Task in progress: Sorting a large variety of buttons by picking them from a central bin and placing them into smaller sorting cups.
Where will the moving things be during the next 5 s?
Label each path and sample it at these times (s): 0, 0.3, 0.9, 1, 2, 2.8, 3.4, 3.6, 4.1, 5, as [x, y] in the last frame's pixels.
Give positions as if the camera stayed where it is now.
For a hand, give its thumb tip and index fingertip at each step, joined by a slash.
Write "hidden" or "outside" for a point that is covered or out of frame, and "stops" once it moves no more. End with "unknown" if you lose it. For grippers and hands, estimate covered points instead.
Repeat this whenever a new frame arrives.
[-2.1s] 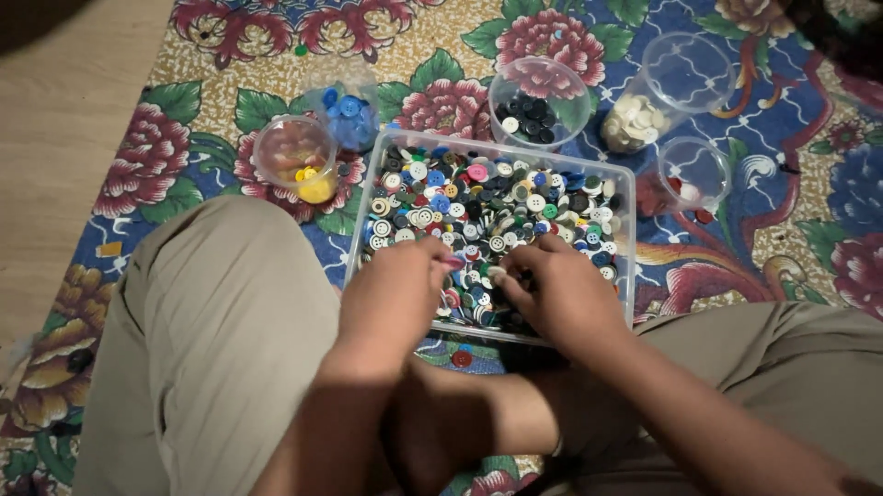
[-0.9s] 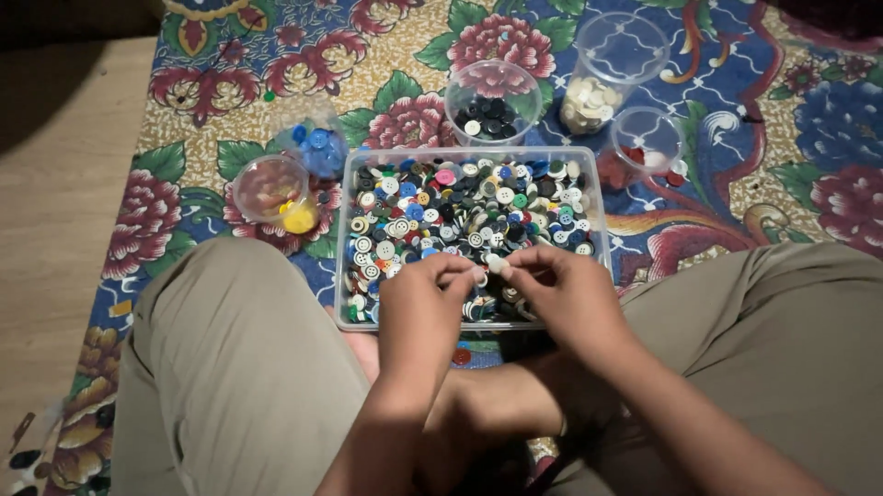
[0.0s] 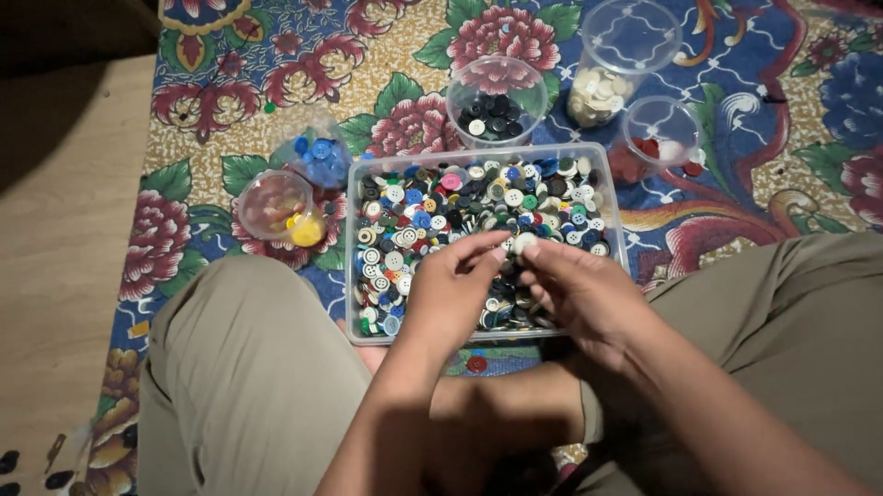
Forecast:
left hand: [498, 256]/[506, 239] [476, 273]/[493, 253] [481, 285]/[492, 273] [494, 285]/[489, 273] [464, 271]/[464, 269] [433, 274]/[438, 257] [424, 286]/[430, 278] [430, 313]/[428, 307] [427, 323]/[424, 324] [435, 300]/[442, 289]
right hand: [532, 254]/[527, 247] [572, 190]/[570, 201] [538, 201]/[543, 181] [501, 262]/[511, 217] [534, 274]/[515, 258] [549, 275]/[538, 257] [502, 290]/[496, 284] [486, 284]/[472, 273] [480, 302]/[475, 287] [509, 280]/[508, 275]

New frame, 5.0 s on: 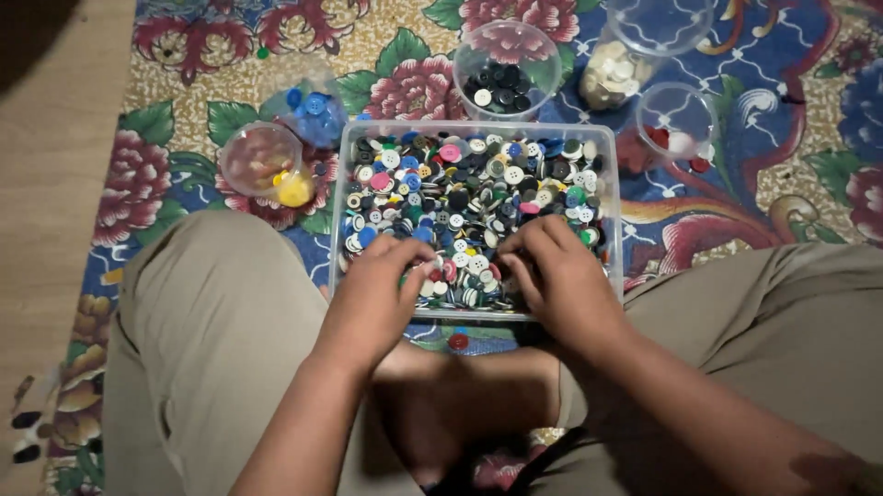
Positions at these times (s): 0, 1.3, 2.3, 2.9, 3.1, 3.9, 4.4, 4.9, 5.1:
left hand: [426, 274]/[434, 263] [482, 269]/[485, 255] [503, 253]/[506, 225] [522, 286]/[520, 273] [490, 288]/[491, 251] [536, 311]/[525, 311] [495, 241]/[506, 232] [486, 267]/[491, 249] [470, 273]/[477, 254]
right hand: [506, 259]/[505, 254] [510, 258]/[509, 241] [661, 166]/[645, 176] [548, 242]/[553, 207] [498, 245]/[507, 190] [526, 231]/[528, 209] [614, 249]/[594, 254] [544, 264]/[563, 260] [517, 222]/[532, 195]

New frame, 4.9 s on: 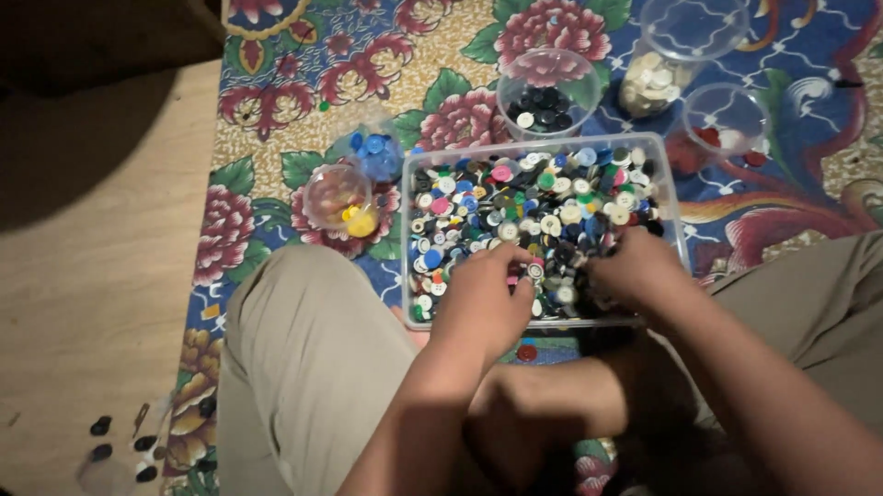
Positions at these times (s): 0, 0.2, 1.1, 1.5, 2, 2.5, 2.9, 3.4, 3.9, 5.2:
dark red button: hidden hidden hidden [607, 243] [607, 243] [617, 240] [624, 238] [614, 242] [597, 240] hidden
left hand: [526, 283]/[531, 264] [510, 289]/[516, 270] [527, 295]/[533, 266] [511, 293]/[518, 270] [502, 299]/[508, 278] [579, 249]/[587, 249] [567, 250]/[575, 254] [576, 248]/[579, 244] [564, 244]/[581, 239] [520, 281]/[525, 269]
right hand: [589, 275]/[609, 269] [554, 236]/[569, 208] [599, 247]/[591, 236] [644, 254]/[631, 220] [635, 234]/[627, 220] [619, 277]/[628, 260] [633, 256]/[628, 250] [623, 252]/[613, 249] [600, 251]/[583, 250] [539, 274]/[513, 221]

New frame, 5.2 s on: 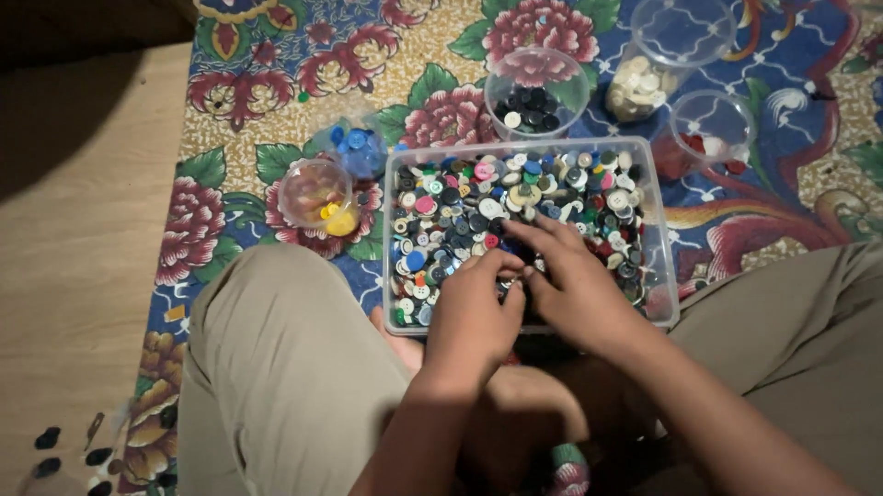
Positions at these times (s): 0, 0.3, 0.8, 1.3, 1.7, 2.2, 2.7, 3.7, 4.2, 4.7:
left hand: [514, 285]/[519, 272] [504, 288]/[509, 278] [530, 282]/[537, 262] [607, 243]/[620, 226] [609, 245]/[611, 250] [595, 255]/[599, 243] [610, 261]/[614, 249] [529, 284]/[534, 273] [522, 272]/[516, 246] [470, 292]/[485, 282]
right hand: [533, 278]/[508, 224] [528, 285]/[491, 234] [591, 263]/[592, 244] [614, 294]/[614, 289] [620, 294]/[625, 294] [634, 281]/[630, 271] [617, 274]/[614, 257] [627, 205]/[629, 209] [562, 272]/[537, 249] [577, 312]/[545, 299]

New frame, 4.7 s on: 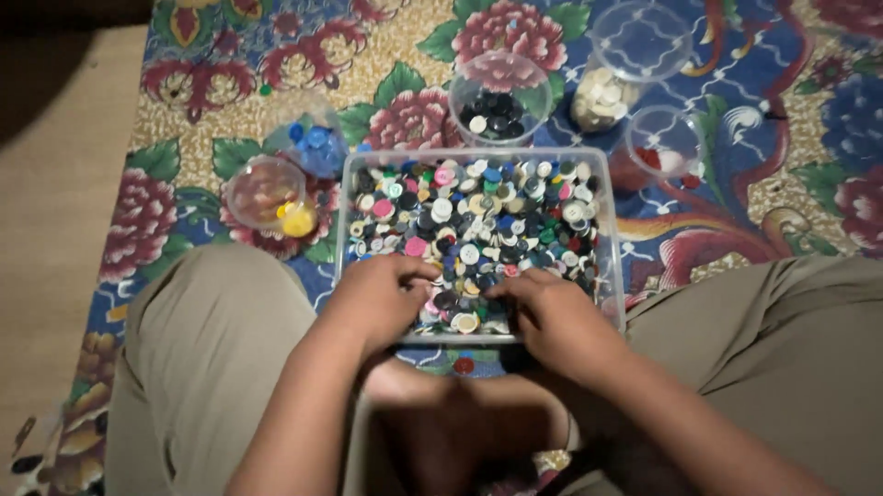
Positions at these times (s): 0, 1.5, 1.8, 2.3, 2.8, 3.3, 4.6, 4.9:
left hand: [421, 294]/[437, 285] [439, 276]/[433, 239] [465, 249]/[468, 219] [488, 288]/[492, 249] [451, 278]/[415, 224] [445, 290]/[443, 265] [385, 290]/[386, 294] [382, 271]/[388, 266]
right hand: [523, 315]/[494, 301] [517, 328]/[494, 301] [553, 297]/[528, 285] [531, 259]/[498, 238] [513, 293]/[494, 265] [504, 286]/[495, 262] [495, 315]/[485, 296] [522, 289]/[512, 274]

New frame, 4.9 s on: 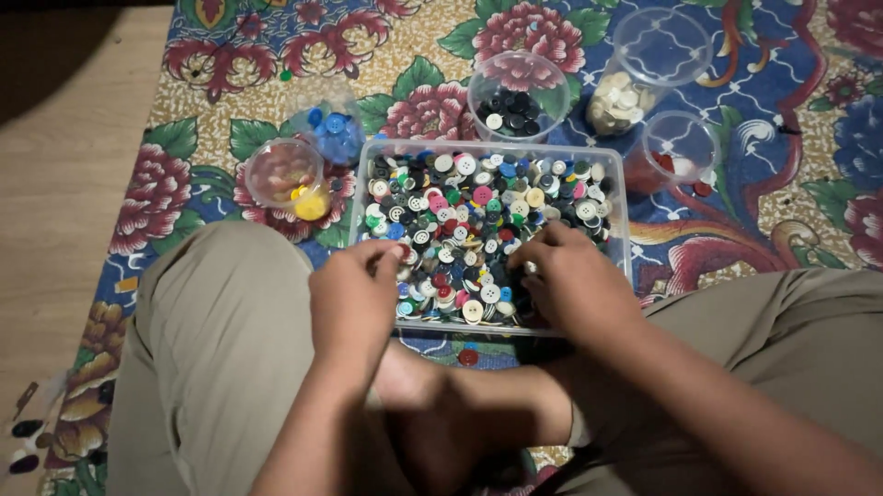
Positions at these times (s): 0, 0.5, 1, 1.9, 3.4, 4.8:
dark red button: [403, 251] [388, 241] [397, 246] [511, 270] hidden hidden
left hand: [394, 255]/[399, 252] [381, 249]/[387, 247] [387, 254]/[395, 249] [494, 284]/[501, 271] [410, 275]/[406, 258] [379, 283]/[388, 282]
right hand: [530, 285]/[520, 270] [439, 291]/[433, 278] [435, 274]/[441, 266] [509, 286]/[515, 278] [504, 272]/[503, 268] [432, 246]/[431, 235]

